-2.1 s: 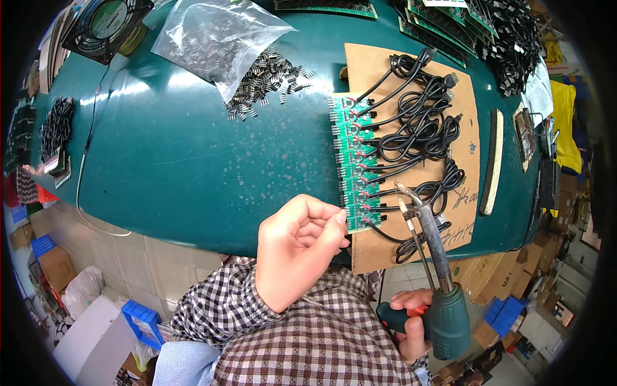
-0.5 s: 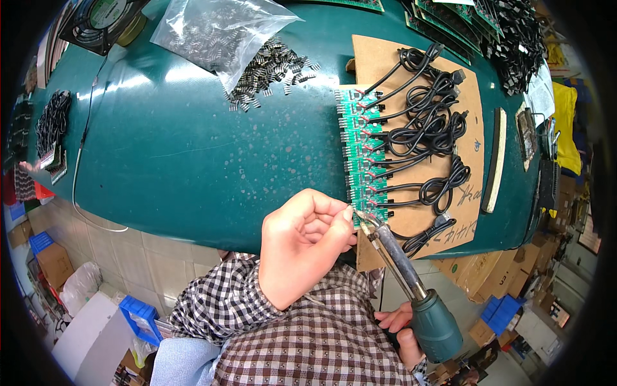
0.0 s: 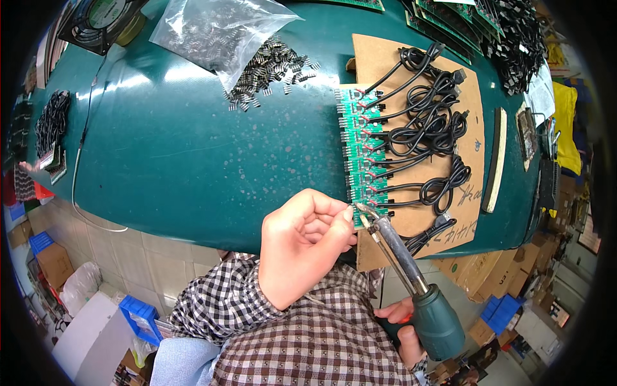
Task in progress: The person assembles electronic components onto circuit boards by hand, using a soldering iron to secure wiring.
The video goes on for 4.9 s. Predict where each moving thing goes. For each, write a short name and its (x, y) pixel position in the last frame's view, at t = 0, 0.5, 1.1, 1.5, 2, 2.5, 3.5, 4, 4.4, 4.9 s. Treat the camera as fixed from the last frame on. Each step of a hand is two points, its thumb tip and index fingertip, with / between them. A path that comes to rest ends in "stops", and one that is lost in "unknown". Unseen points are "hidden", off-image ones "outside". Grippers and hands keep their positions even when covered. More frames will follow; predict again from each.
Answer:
green soldering gun: (429, 299) (426, 305) (468, 286) (481, 256) (475, 260) (474, 246) (466, 287) (446, 297) (438, 305) (433, 306)
small black pin connector: hidden hidden hidden (295, 94) (348, 167) (404, 260) (351, 223) stops
left hand: (349, 213)/(346, 212) (350, 214)/(345, 214) (336, 209)/(337, 200) (284, 97)/(278, 89) (302, 123)/(300, 119) (389, 269)/(394, 250) (345, 235)/(341, 233) (347, 229)/(346, 225) stops
right hand: (405, 328)/(399, 308) (402, 333)/(399, 310) (451, 317)/(441, 287) (471, 289)/(454, 258) (460, 292)/(448, 256) (405, 261)/(424, 247) (416, 305)/(435, 273) (415, 321)/(419, 291) (421, 332)/(411, 304) (414, 336)/(403, 310)

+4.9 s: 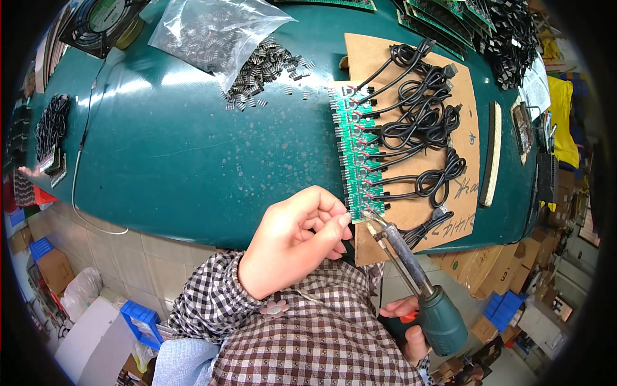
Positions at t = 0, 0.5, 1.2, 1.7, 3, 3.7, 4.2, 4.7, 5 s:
green soldering gun: (434, 299) (431, 299) (429, 303) (429, 299) (432, 307) (443, 304) (485, 270) (508, 249) (522, 258)
green circuit board strip with black cables: (359, 152) (359, 152) (359, 152) (359, 152) (359, 152) (359, 152) (356, 151) (325, 99) (380, 60)
small black pin connector: (350, 216) (350, 217) (350, 216) (350, 216) hidden (349, 216) (334, 213) (278, 161) (276, 94)
right hand: (416, 330)/(404, 305) (413, 327)/(402, 308) (409, 330)/(405, 304) (407, 327)/(402, 308) (408, 332)/(400, 316) (426, 331)/(413, 308) (478, 292)/(460, 269) (502, 260)/(489, 243) (521, 266)/(511, 249)

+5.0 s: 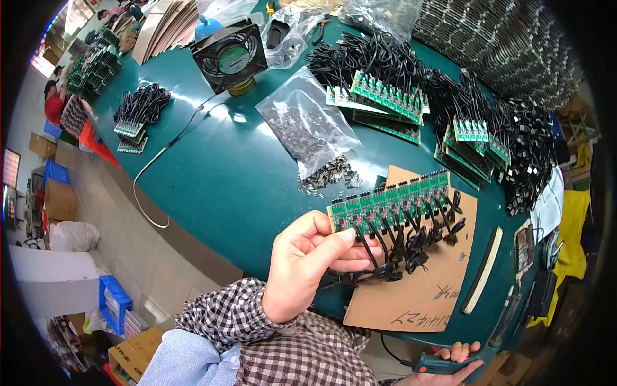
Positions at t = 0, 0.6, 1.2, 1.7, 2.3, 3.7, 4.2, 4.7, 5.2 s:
green soldering gun: (485, 354) (495, 352) hidden hidden (490, 345) (492, 358) (487, 350) (484, 322) (482, 312)
green circuit board strip with black cables: (390, 203) (311, 193) (92, 116) (77, 98) (127, 126) stops
green circuit board strip with black cables: (388, 96) (388, 96) (388, 96) (388, 96) (388, 96) (546, 119) (379, 258) (373, 258) (376, 249)
small black pin connector: (337, 201) (248, 185) hidden hidden hidden hidden hidden hidden hidden
left hand: (348, 230)/(338, 238) (258, 218)/(257, 232) (67, 135)/(72, 138) (85, 107)/(88, 102) (138, 111)/(142, 111) (524, 87)/(541, 91) (343, 261)/(367, 245) (367, 255)/(368, 236) (346, 200)/(346, 192)
right hand: (482, 360)/(476, 346) (496, 356)/(488, 343) (500, 346)/(493, 329) (504, 332)/(494, 318) (499, 338)/(491, 325) (488, 364)/(486, 351) (483, 358)/(479, 344) (477, 338)/(465, 321) (472, 336)/(459, 315)

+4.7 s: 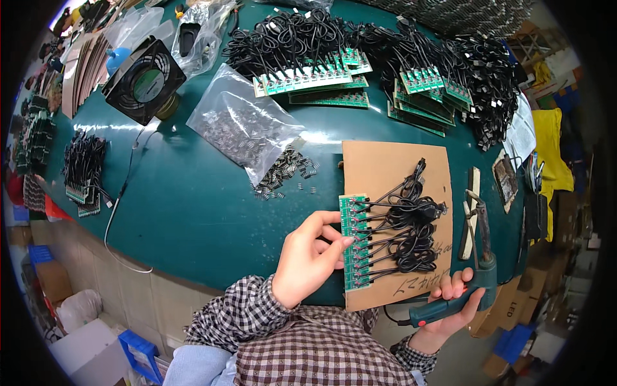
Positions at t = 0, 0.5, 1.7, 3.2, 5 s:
green soldering gun: (486, 271) (481, 265) (433, 242) (422, 283) (414, 286)
small black pin connector: hidden hidden (375, 273) (340, 203) (340, 203)
left hand: (348, 240)/(343, 219) (309, 190)/(305, 183) (363, 284)/(365, 272) (338, 207)/(337, 211) (337, 207)/(338, 209)
right hand: (483, 287)/(467, 275) (478, 290)/(459, 272) (378, 276)/(402, 245) (410, 309)/(403, 291) (398, 313)/(388, 308)

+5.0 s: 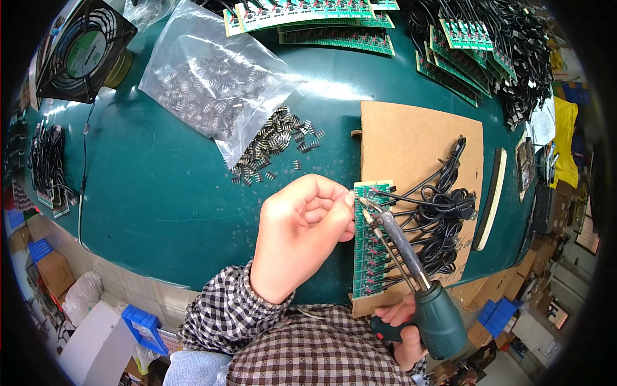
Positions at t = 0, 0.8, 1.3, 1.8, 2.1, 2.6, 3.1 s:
green soldering gun: (431, 295) (433, 291) (434, 294) (439, 296) (452, 295) (460, 286) (469, 279)
left hand: (349, 198)/(349, 199) (347, 198)/(348, 200) (348, 199)/(349, 200) (348, 198)/(349, 200) (331, 203)/(335, 200) (290, 170)/(289, 166) (385, 297)/(389, 274)
right hand: (412, 330)/(398, 314) (415, 325)/(411, 290) (415, 328)/(410, 294) (423, 329)/(420, 297) (437, 328)/(428, 296) (452, 322)/(437, 285) (408, 313)/(431, 274)

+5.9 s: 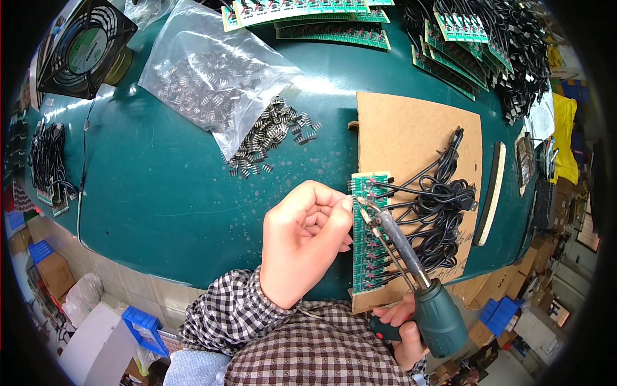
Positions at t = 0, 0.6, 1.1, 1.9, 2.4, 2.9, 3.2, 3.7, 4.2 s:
green soldering gun: (430, 293) (439, 299) (432, 290) (429, 296) (448, 296) (461, 289) (472, 288) (472, 295) (452, 293)
small black pin connector: hidden hidden hidden hidden hidden (269, 163) (383, 275) (407, 303) (390, 292)
right hand: (409, 324)/(396, 316) (416, 329)/(415, 298) (414, 321)/(409, 292) (412, 326)/(407, 300) (432, 327)/(424, 298) (447, 319)/(435, 288) (419, 317)/(437, 276) (403, 308)/(431, 294) (390, 304)/(408, 296)

